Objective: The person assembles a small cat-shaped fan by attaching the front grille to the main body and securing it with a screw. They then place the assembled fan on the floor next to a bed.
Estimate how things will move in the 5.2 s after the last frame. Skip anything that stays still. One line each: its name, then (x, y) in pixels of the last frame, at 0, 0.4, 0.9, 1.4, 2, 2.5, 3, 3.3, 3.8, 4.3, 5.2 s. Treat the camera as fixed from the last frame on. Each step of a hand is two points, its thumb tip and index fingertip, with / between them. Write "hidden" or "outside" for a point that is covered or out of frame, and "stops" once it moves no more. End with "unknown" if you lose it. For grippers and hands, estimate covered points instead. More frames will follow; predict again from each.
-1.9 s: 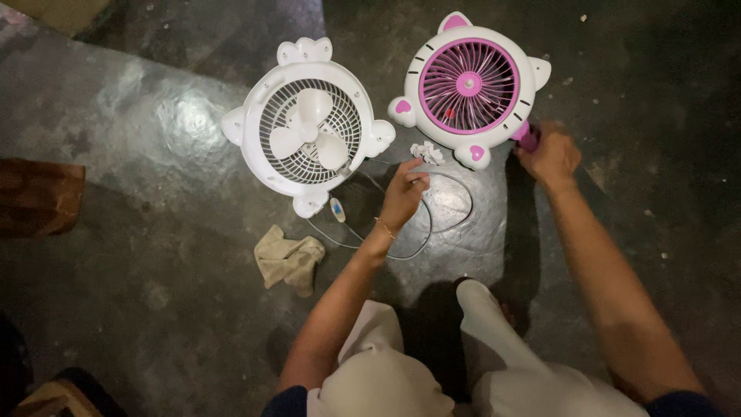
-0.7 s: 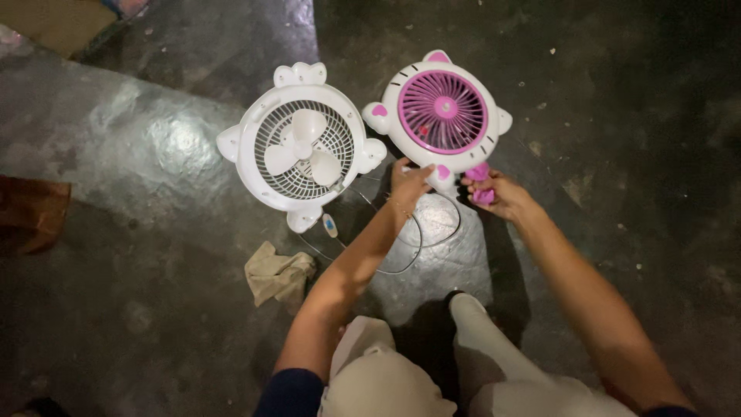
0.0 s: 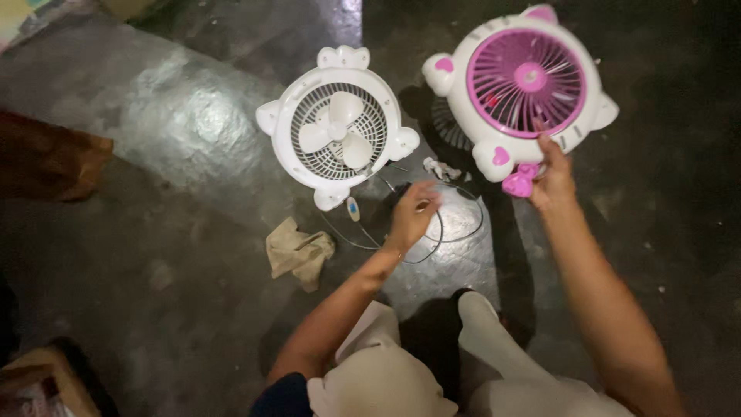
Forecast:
pink and white cat-face front grille: (527, 81) (421, 76) (359, 98) (366, 107) (370, 108) (368, 110) (363, 112) stops
pink plastic bow: (521, 181) (461, 167) (431, 156) (456, 144) (390, 90) (400, 118) (384, 113) stops
round white blade cap: hidden hidden hidden hidden hidden (390, 102) (369, 158) stops
crumpled white tissue: (441, 169) (441, 169) (441, 169) (441, 169) (441, 169) (441, 169) (441, 169) (435, 171) (477, 140) (488, 132) (479, 130)
left hand: (440, 202)/(436, 187) (363, 191)/(352, 180) (308, 150)/(294, 143) (327, 157)/(319, 151) (327, 159)/(320, 153) (326, 162)/(319, 154) (320, 165)/(311, 156) (318, 164)/(310, 155) (316, 165)/(310, 159) (318, 166)/(310, 159) (314, 167)/(286, 154)
right hand: (544, 138)/(535, 122) (458, 123)/(446, 109) (407, 120)/(393, 115) (421, 115)/(440, 117) (381, 100)/(389, 81) (391, 83)/(388, 66) (456, 151)/(457, 133) (455, 166)/(450, 157) (454, 171)/(459, 150) (513, 139)/(512, 125) (432, 122)/(431, 118)

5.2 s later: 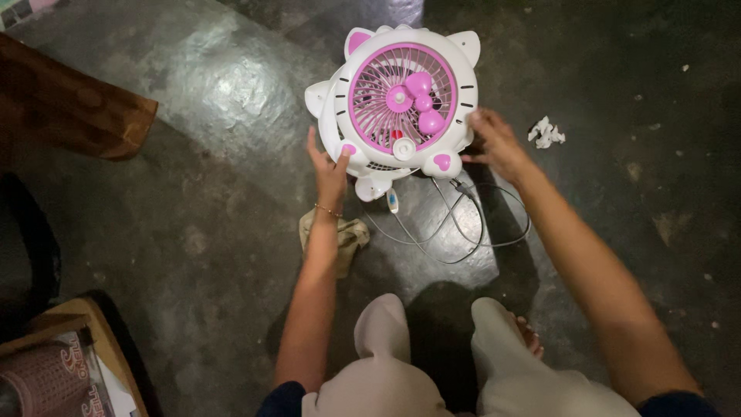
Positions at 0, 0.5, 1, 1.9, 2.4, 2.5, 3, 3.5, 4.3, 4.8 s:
pink and white cat-face front grille: (401, 98) (409, 100) (413, 112) (381, 91) (355, 69) (346, 63) outside outside outside outside
white fan body with blades: (362, 149) (365, 149) (361, 156) (329, 147) (303, 132) (294, 126) (145, 38) outside hidden hidden
pink plastic bow: (424, 103) (433, 104) (436, 116) (403, 98) (379, 73) (368, 65) outside outside outside outside
round white blade cap: (403, 149) (411, 150) (414, 166) (366, 185) (350, 171) (343, 167) (280, 144) (255, 143) (208, 50) outside
grey power cord with switch: (462, 227) (462, 227) (462, 227) (449, 223) (462, 208) (459, 196) (464, 109) (520, 9) outside outside
left hand: (346, 150)/(320, 133) (346, 140)/(354, 135) (363, 160)/(372, 154) (337, 158)/(342, 149) (318, 146)/(323, 135) (308, 140)/(318, 131) (230, 113)/(246, 104) (203, 102)/(222, 92) outside/(191, 4) outside
right hand: (476, 116)/(473, 111) (452, 133)/(453, 119) (461, 144)/(464, 124) (457, 208)/(468, 181) (473, 187)/(465, 191) (478, 171)/(468, 175) (474, 101)/(462, 106) (510, 54)/(494, 47) outside outside

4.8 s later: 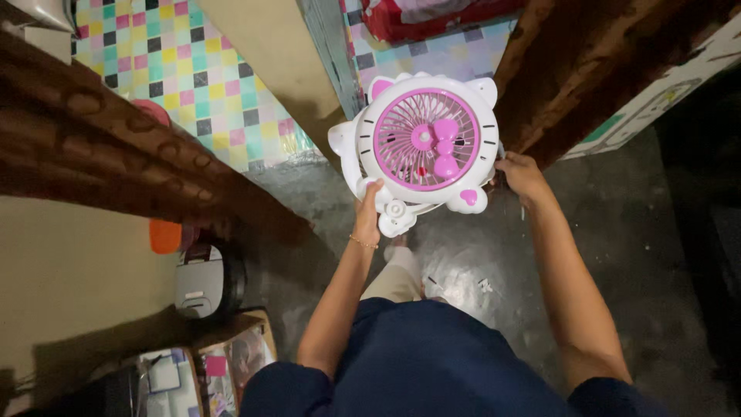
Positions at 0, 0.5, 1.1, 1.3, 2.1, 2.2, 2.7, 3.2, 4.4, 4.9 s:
pink and white cat-face front grille: (425, 139) (436, 150) (448, 150) (449, 142) (492, 59) (494, 50) outside outside (504, 103) (493, 126)
white fan body with blades: (374, 173) (385, 186) (392, 187) (394, 173) (441, 75) (442, 63) outside outside (480, 83) (474, 108)
pink plastic bow: (446, 147) (456, 158) (469, 161) (469, 151) (511, 67) (513, 59) (504, 7) (503, 11) (505, 114) (493, 135)
round white blade cap: (396, 210) (406, 218) (413, 218) (415, 206) (455, 123) (456, 112) (438, 42) (442, 35) (470, 111) (463, 131)
grey power cord with switch: (502, 174) (514, 197) (520, 200) (520, 189) (566, 102) (564, 95) (536, 48) (525, 59) (517, 131) (501, 157)
left hand: (380, 183)/(380, 179) (393, 192)/(392, 186) (399, 192)/(401, 185) (403, 182)/(404, 176) (443, 99)/(441, 96) (445, 85)/(442, 83) (436, 14)/(436, 20) (442, 9)/(442, 13) (475, 98)/(475, 98) (469, 120)/(469, 120)
right hand: (496, 163)/(490, 163) (507, 171)/(499, 167) (515, 176)/(510, 175) (519, 172)/(511, 168) (566, 99)/(557, 98) (562, 90)/(556, 90) (549, 33)/(535, 39) (541, 46)/(533, 50) (531, 117)/(525, 119) (514, 142)/(510, 146)

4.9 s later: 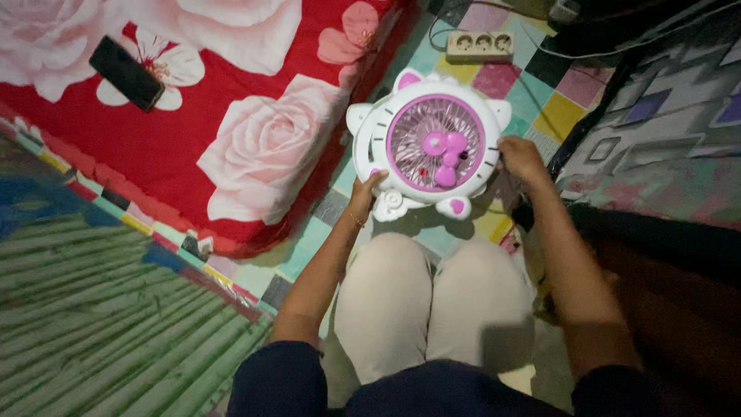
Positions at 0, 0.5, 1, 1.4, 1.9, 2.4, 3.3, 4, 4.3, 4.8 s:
pink and white cat-face front grille: (435, 144) (430, 147) (431, 149) (431, 152) (431, 154) (435, 155) (489, 160) (537, 145) (507, 142) (503, 132)
white fan body with blades: (377, 156) (378, 160) (378, 160) (375, 163) (389, 157) (389, 157) (389, 157) (417, 165) (407, 154) (403, 154)
pink plastic bow: (450, 160) (444, 161) (446, 166) (448, 166) (446, 169) (468, 160) (562, 186) (601, 166) (569, 162) (567, 149)
grey power cord with switch: (505, 191) (488, 206) (484, 207) (483, 210) (482, 219) stops
left hand: (384, 173)/(382, 164) (385, 174)/(383, 167) (385, 174)/(384, 167) (379, 174)/(361, 166) (391, 162)/(373, 143) (403, 154)/(377, 145) (438, 165)/(428, 156) (418, 218)/(423, 191) (402, 202)/(417, 180) (400, 204)/(414, 182)
right hand: (499, 140)/(495, 148) (486, 148)/(485, 153) (484, 153)/(487, 151) (482, 158)/(490, 149) (448, 162)/(467, 160) (461, 168)/(469, 164) (540, 192)/(542, 175) (562, 170)/(586, 156) (537, 165)/(560, 150) (544, 153)/(571, 146)

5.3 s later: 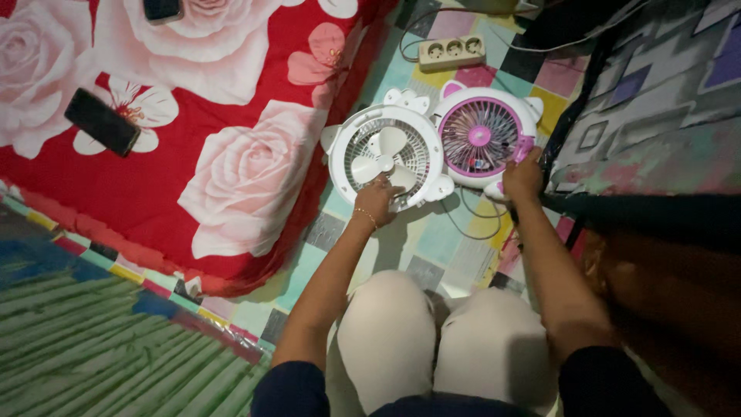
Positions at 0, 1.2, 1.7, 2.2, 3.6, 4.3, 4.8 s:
pink and white cat-face front grille: (479, 137) (498, 138) (498, 138) (498, 138) hidden hidden hidden
pink plastic bow: (522, 149) (511, 164) (511, 164) (511, 164) hidden hidden hidden
left hand: (392, 215)/(402, 190) (499, 227)/(484, 178) unknown
right hand: (513, 162)/(534, 150) (555, 203)/(567, 184) unknown

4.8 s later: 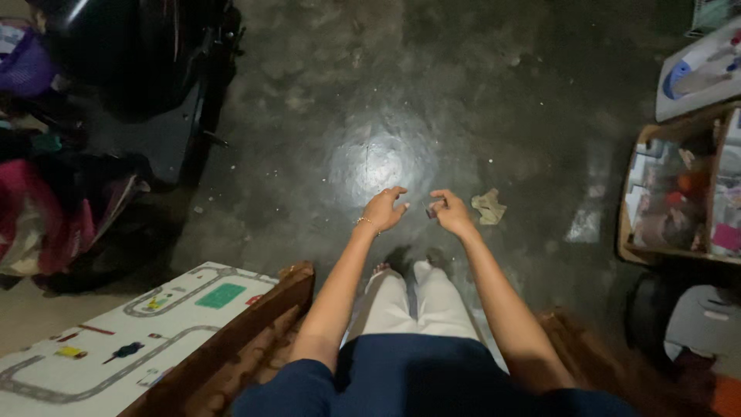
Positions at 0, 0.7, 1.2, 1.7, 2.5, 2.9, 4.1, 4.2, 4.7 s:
left hand: (406, 207)/(403, 191) (405, 185)/(405, 177) (398, 187)/(396, 182) (393, 176)/(392, 172) (387, 171)/(391, 174) (384, 171)/(388, 174) (369, 169)/(382, 168) stops
right hand: (436, 204)/(433, 194) (426, 178)/(422, 175) (423, 178)/(422, 176) (403, 176)/(400, 175) (394, 176)/(394, 175) stops

